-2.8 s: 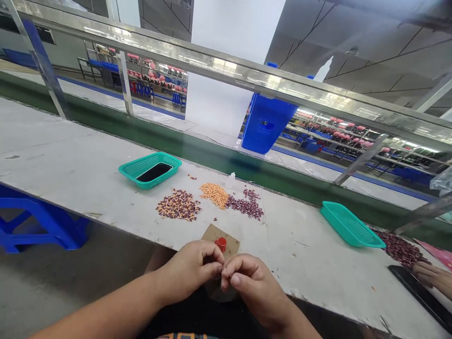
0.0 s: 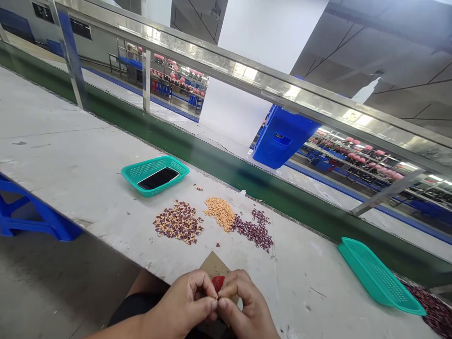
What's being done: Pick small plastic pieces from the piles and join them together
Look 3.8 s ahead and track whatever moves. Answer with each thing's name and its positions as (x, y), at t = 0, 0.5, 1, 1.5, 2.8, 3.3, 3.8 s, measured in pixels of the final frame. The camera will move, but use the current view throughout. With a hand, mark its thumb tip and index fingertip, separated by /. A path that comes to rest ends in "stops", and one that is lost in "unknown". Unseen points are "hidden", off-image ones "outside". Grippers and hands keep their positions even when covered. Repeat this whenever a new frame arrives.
left hand: (221, 303)/(214, 304) (192, 216)/(196, 219) (223, 226)/(223, 222) (227, 221)/(226, 220) (243, 297)/(232, 292) (234, 338)/(227, 328) (222, 319)/(219, 311)
right hand: (219, 301)/(218, 307) (261, 247)/(258, 249) (262, 243)/(258, 248) (263, 247)/(258, 252) (231, 324)/(233, 331) unknown

